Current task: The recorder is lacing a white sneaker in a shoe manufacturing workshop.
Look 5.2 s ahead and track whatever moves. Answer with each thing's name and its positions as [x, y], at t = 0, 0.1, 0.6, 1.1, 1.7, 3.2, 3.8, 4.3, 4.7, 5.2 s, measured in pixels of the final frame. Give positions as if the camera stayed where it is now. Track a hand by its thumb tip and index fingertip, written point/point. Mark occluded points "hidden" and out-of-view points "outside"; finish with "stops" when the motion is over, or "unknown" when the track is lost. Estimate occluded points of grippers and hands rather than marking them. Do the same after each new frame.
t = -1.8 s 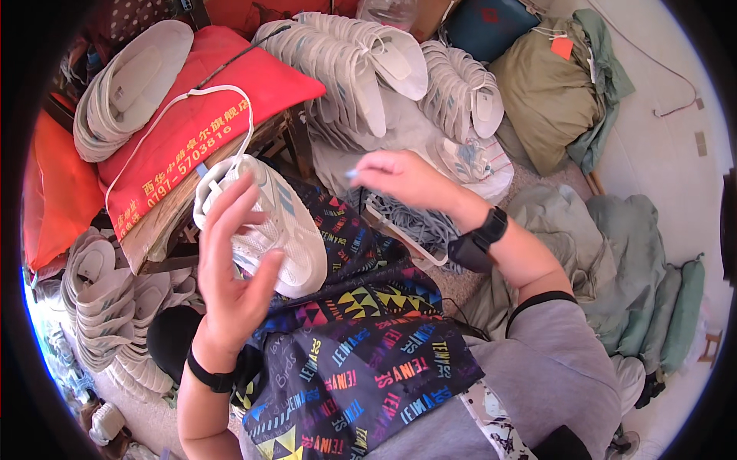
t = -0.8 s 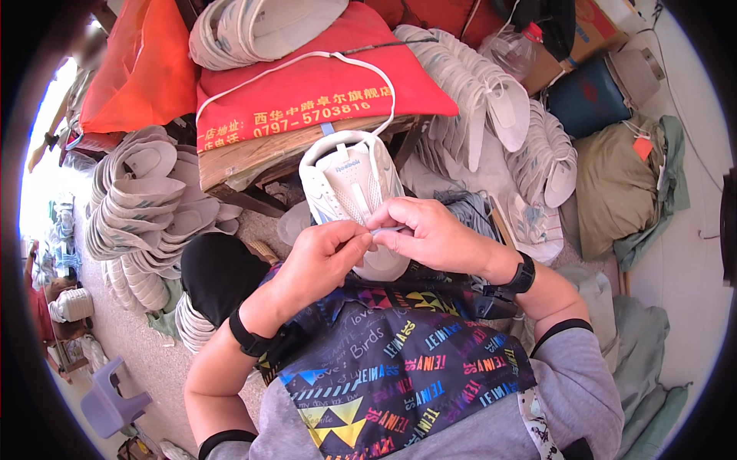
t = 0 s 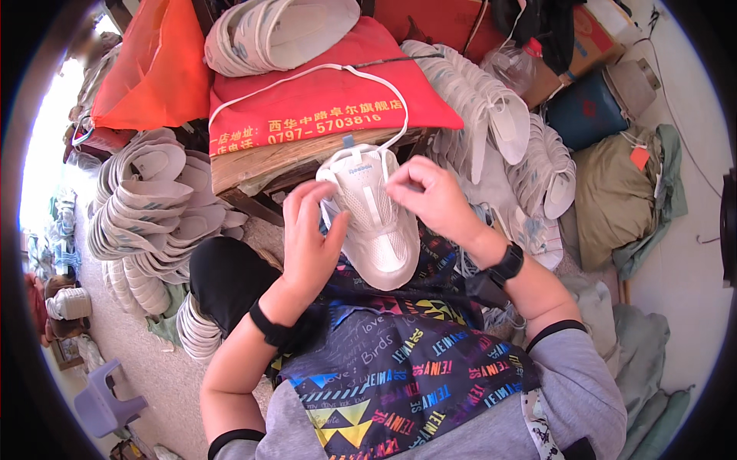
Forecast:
grey-blue shoelace: [412, 187] [410, 213] [408, 217] [403, 216] [377, 225] [397, 228] [385, 225] [383, 224] [386, 223] [374, 233]
left hand: [335, 209]/[323, 181] [346, 229]/[344, 211] [360, 237]/[357, 209] [361, 233]/[360, 208] [367, 232]/[364, 206] [126, 328]/[120, 312] [357, 237]/[352, 243] [358, 237]/[349, 253] [360, 243]/[351, 236] [353, 246]/[356, 228]
right hand: [390, 189]/[395, 188] [394, 214]/[398, 212] [400, 221]/[406, 218] [399, 217]/[401, 212] [388, 226]/[393, 219] [549, 256]/[549, 259] [407, 216]/[408, 220] [406, 222]/[409, 227] [406, 221]/[414, 224] [395, 229]/[399, 224]

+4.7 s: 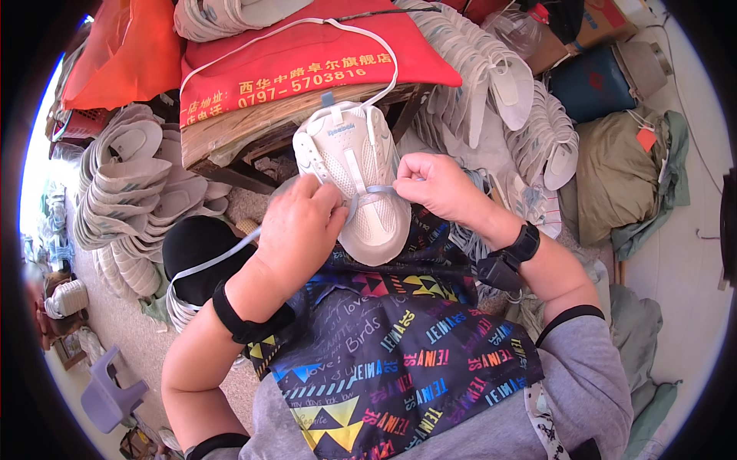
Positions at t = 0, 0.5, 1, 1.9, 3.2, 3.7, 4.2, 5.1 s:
grey-blue shoelace: [371, 190] [357, 202] [359, 191] [354, 196] [337, 200] [376, 185] [345, 191] [354, 166]
left hand: [341, 213]/[331, 206] [334, 217]/[335, 196] [336, 206]/[325, 192] [340, 164]/[329, 171] [326, 155]/[325, 154] [363, 179]/[359, 171] [346, 149]/[353, 147] [352, 186]/[347, 177]
right hand: [393, 187]/[402, 191] [380, 197]/[385, 191] [390, 182]/[365, 154] [391, 189]/[370, 162] [384, 196]/[373, 171] [387, 194]/[387, 173] [371, 177]/[380, 167] [362, 175]/[359, 168]

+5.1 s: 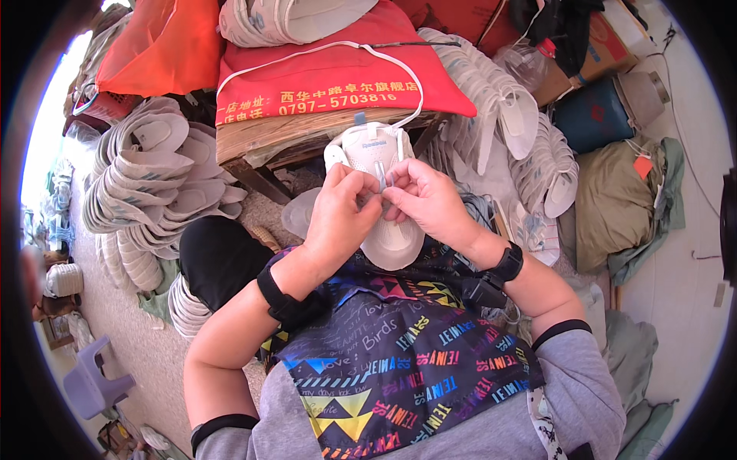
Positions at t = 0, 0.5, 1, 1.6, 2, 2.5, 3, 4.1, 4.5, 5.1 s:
grey-blue shoelace: [381, 182] [397, 181] [471, 130] [364, 204] [377, 201] [372, 199] [350, 146] [387, 207] [377, 201] [385, 203]
left hand: [378, 199]/[374, 191] [373, 190]/[379, 174] [411, 233]/[414, 260] [338, 227]/[329, 216] [333, 215]/[330, 227] [289, 119]/[279, 147] unknown
right hand: [388, 190]/[385, 184] [420, 172]/[408, 165] unknown

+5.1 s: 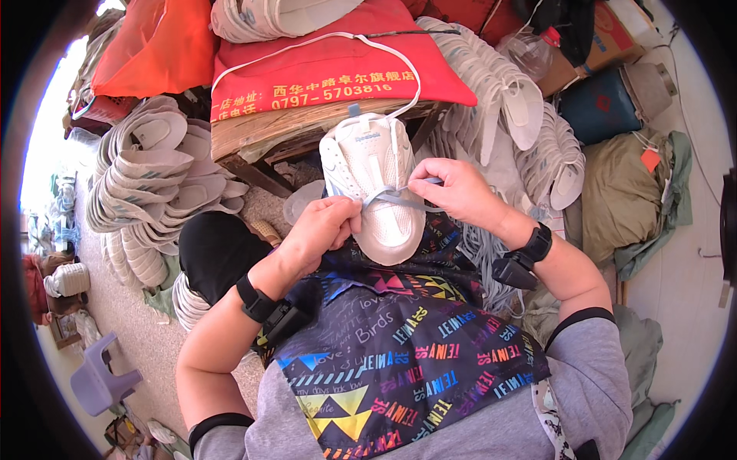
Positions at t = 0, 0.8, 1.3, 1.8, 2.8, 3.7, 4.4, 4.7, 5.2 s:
white sneaker upper: [374, 187] [373, 190] [374, 190] [376, 190] [368, 191] [376, 191] [388, 208] [375, 189] [374, 188]
left hand: [354, 203]/[355, 227] [350, 203]/[350, 223] [338, 202]/[346, 174] [343, 210]/[351, 189] [348, 193]/[341, 190] [360, 151]/[353, 127] [403, 175]/[400, 214] [332, 155]/[333, 178] [359, 224]/[350, 217]
right hand: [414, 186]/[416, 189] [412, 185]/[416, 182] [411, 180]/[393, 165] [409, 190]/[400, 172] [384, 175]/[387, 173] [367, 144]/[358, 143] unknown

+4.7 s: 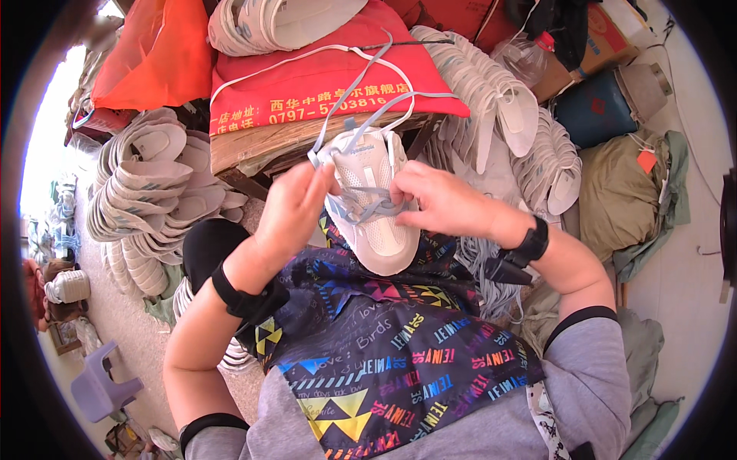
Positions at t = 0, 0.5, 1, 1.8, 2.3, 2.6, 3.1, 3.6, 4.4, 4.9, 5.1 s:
grey-blue shoelace: [366, 201] [367, 201] [372, 198] [355, 173] [377, 192] [368, 199] [369, 198] [375, 200] stops
left hand: [329, 167]/[331, 189] [356, 234]/[347, 227] [345, 212]/[339, 214] [282, 43]/[314, 95] [139, 201]/[136, 201] [103, 253]/[101, 250] [212, 181]/[224, 177] [344, 196]/[349, 213] [346, 207]/[350, 225] [340, 206]/[334, 201] [337, 196]/[343, 173]
right hand: [405, 217]/[404, 202] [409, 191]/[411, 183] [420, 168]/[424, 179] [377, 215]/[369, 181] [517, 85]/[508, 77] [588, 122]/[586, 116] [502, 133]/[495, 132] [404, 186]/[411, 186] [409, 181]/[400, 173] [405, 181]/[393, 171] [401, 190]/[401, 182]

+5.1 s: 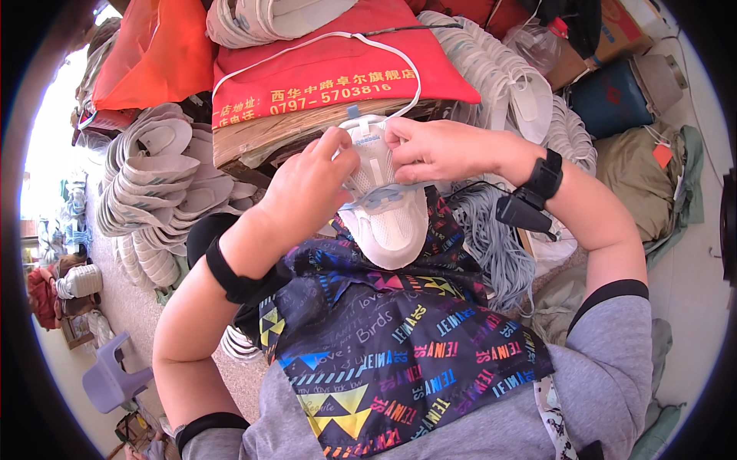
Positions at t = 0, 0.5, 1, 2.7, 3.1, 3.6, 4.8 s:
grey-blue shoelace: [382, 193] [377, 188] [377, 191] [369, 171] [342, 145] [376, 177] [380, 185]
left hand: [341, 187]/[346, 164] [346, 188]/[334, 180] [359, 157]/[359, 171] [326, 111]/[349, 146] [262, 100]/[296, 98] [146, 189]/[151, 186] [342, 187]/[350, 202]
right hand: [407, 181]/[408, 172] [384, 165]/[393, 162] [390, 169]/[396, 168] [396, 183]/[397, 175] [359, 160]/[346, 154] [534, 69]/[526, 66] [412, 172]/[419, 169]

